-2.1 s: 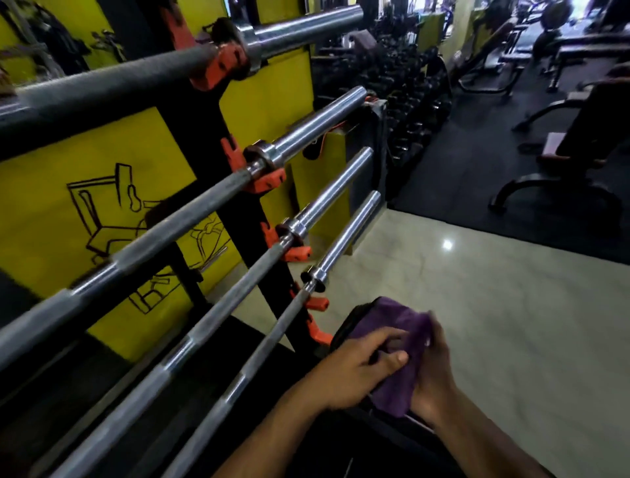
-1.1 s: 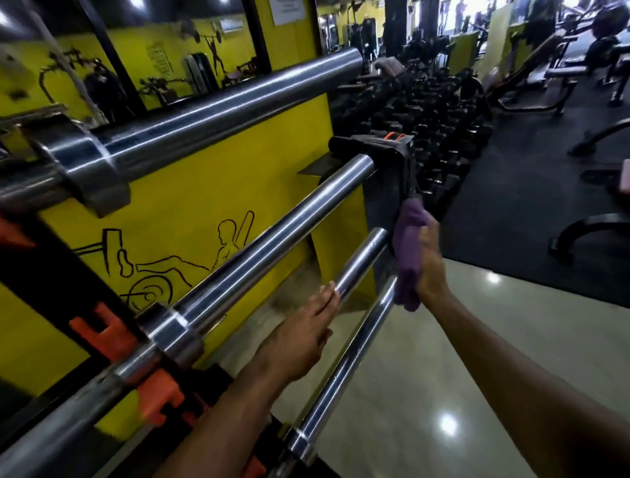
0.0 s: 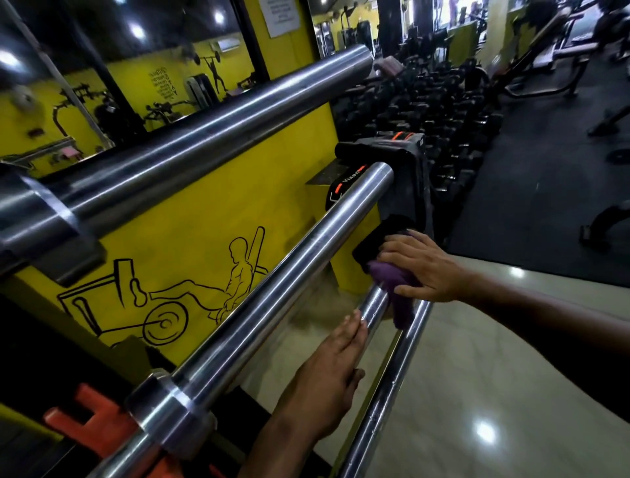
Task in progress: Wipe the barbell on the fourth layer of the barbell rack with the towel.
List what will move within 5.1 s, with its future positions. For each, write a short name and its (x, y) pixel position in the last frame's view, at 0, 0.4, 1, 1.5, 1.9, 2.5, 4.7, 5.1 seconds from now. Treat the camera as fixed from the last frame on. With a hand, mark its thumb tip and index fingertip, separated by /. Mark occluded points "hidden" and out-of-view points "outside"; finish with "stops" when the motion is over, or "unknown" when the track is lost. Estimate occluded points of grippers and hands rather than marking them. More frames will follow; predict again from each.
purple and black towel: (391, 268) (393, 270) (373, 318) (367, 335) (363, 343) (342, 363) (318, 444) outside
left hand: (364, 365)/(370, 314) (366, 364)/(365, 310) (319, 465)/(328, 397) (314, 459)/(329, 392) (315, 453)/(330, 388) outside/(277, 458) outside outside/(359, 472)
right hand: (389, 288)/(378, 268) (369, 238)/(375, 247) (332, 306)/(354, 302) (339, 326)/(347, 320) (339, 329)/(342, 324) (311, 345)/(334, 347) (310, 476)/(296, 460) unknown

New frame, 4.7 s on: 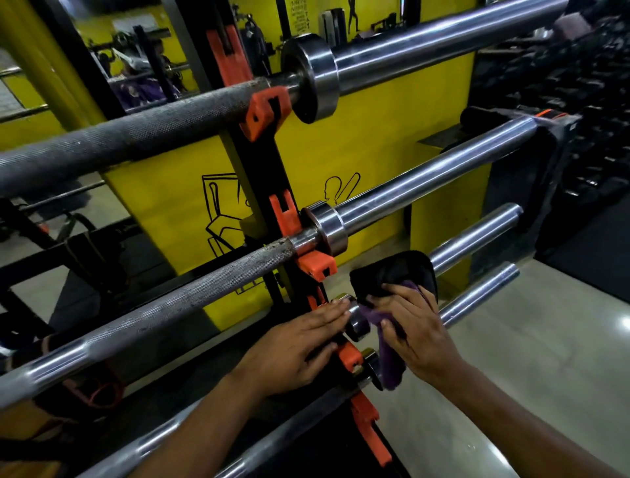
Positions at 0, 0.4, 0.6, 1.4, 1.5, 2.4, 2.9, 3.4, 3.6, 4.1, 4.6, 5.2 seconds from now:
purple and black towel: (394, 306) (453, 395) (483, 431) (508, 359) (492, 345) (478, 254) (472, 257) (472, 262) (470, 266) (452, 269) (423, 291) (391, 313)
left hand: (335, 342)/(349, 308) (423, 370)/(429, 317) (493, 426)/(526, 364) (508, 310)/(502, 283) (509, 295)/(510, 272) (445, 288)/(461, 248) (445, 289)/(457, 250) (441, 282)/(452, 251) (407, 302)/(421, 274) (393, 302)/(414, 276) (398, 297)/(415, 266) (319, 347)/(352, 309)

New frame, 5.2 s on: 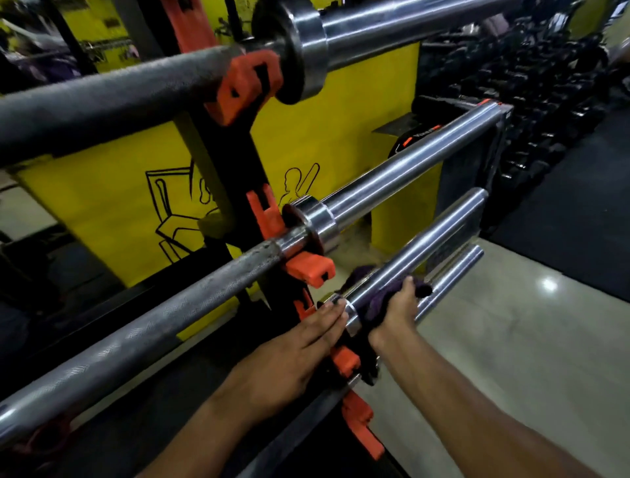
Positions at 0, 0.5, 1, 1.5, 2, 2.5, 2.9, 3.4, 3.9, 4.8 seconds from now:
purple and black towel: (378, 307) (378, 309) (340, 316) (370, 337) (370, 351) (372, 369) (384, 384) (355, 364) (340, 386) (211, 430)
left hand: (310, 354)/(344, 310) (307, 352)/(347, 309) (273, 390)/(307, 341) (285, 376)/(306, 336) (285, 375)/(304, 335) (282, 378)/(301, 337) (280, 377)/(300, 336) (237, 418)/(255, 370) (214, 440)/(233, 387) outside
right hand: (411, 272)/(389, 283) (400, 277)/(379, 287) (337, 328)/(323, 292) (364, 363)/(362, 330) (376, 303)/(354, 300) (358, 302)/(337, 306) (379, 321)/(364, 334) (302, 357)/(309, 319) (299, 339)/(299, 333) (204, 438)/(216, 395)

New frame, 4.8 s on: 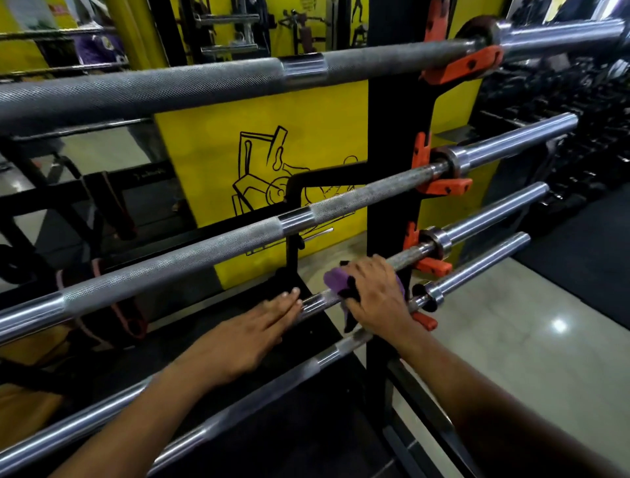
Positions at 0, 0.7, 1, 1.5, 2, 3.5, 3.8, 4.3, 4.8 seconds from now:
purple and black towel: (352, 287) (342, 300) (403, 271) (348, 300) (394, 298) (365, 297) (371, 293) (362, 356) (341, 294)
left hand: (279, 331)/(299, 301) (279, 337)/(293, 297) (278, 334)/(292, 295) (280, 332)/(294, 295) (323, 315)/(339, 280) (290, 329)/(302, 283) (284, 325)/(295, 284) (281, 304)/(280, 274) (238, 326)/(221, 322)
right hand: (351, 288)/(355, 268) (342, 309)/(338, 278) (397, 256)/(405, 248) (347, 300)/(340, 283) (431, 270)/(412, 269) (396, 272)/(373, 269) (406, 271)/(385, 262) (367, 295)/(349, 311) (349, 332)/(296, 305)

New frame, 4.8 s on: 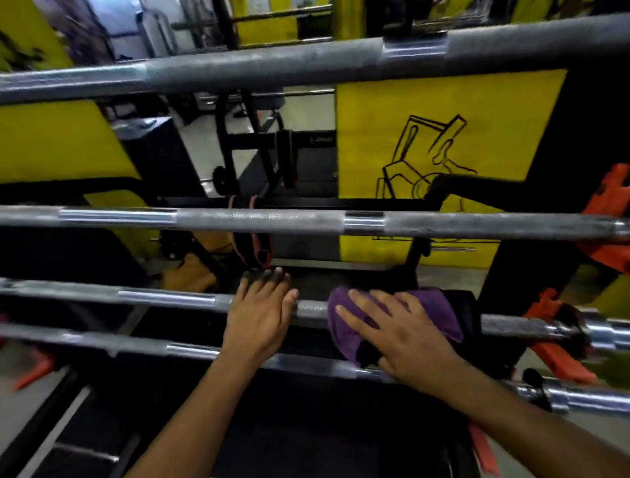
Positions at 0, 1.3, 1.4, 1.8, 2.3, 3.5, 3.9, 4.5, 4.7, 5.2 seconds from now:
purple and black towel: (399, 320) (337, 316) (339, 318) (229, 305) (335, 314) (330, 394) (339, 340) (294, 317) (248, 311) (314, 311)
left hand: (289, 294)/(286, 284) (169, 285)/(149, 276) (170, 284)/(150, 276) (169, 284)/(149, 276) (170, 285)/(148, 276) (179, 287)/(173, 273) (176, 304)/(188, 277) (158, 311)/(189, 284) (154, 309)/(184, 280) (149, 312)/(183, 285)
right hand: (388, 363)/(345, 305) (344, 337)/(302, 294) (344, 335)/(304, 291) (232, 316)/(204, 285) (343, 336)/(302, 293) (358, 360)/(341, 359) (385, 335)/(373, 314) (323, 326)/(318, 307) (280, 317)/(267, 301) (357, 319)/(332, 308)

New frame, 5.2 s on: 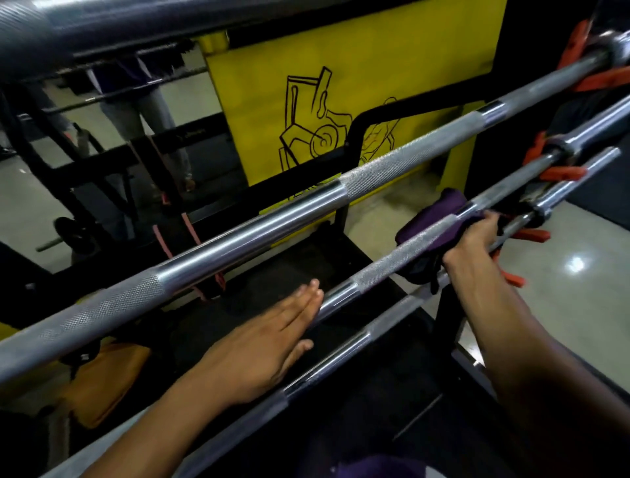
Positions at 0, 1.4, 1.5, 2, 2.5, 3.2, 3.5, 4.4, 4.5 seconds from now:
purple and black towel: (433, 235) (384, 321) (392, 336) (455, 289) (356, 302) (345, 308) (355, 302) (276, 352) (297, 341)
left hand: (311, 342)/(320, 289) (346, 269)/(336, 229) (339, 270)/(326, 233) (248, 334)/(216, 327) (173, 370)/(139, 389) (156, 393)/(126, 416) (166, 379)/(87, 420) (149, 388)/(78, 435) (150, 389)/(78, 434)
right hand: (480, 211)/(468, 212) (401, 265)/(384, 276) (399, 274)/(381, 286) (450, 286)/(417, 276) (398, 319)/(346, 325) (357, 317)/(314, 280) (366, 315)/(323, 297) (306, 356)/(253, 357) (322, 343)/(277, 349)

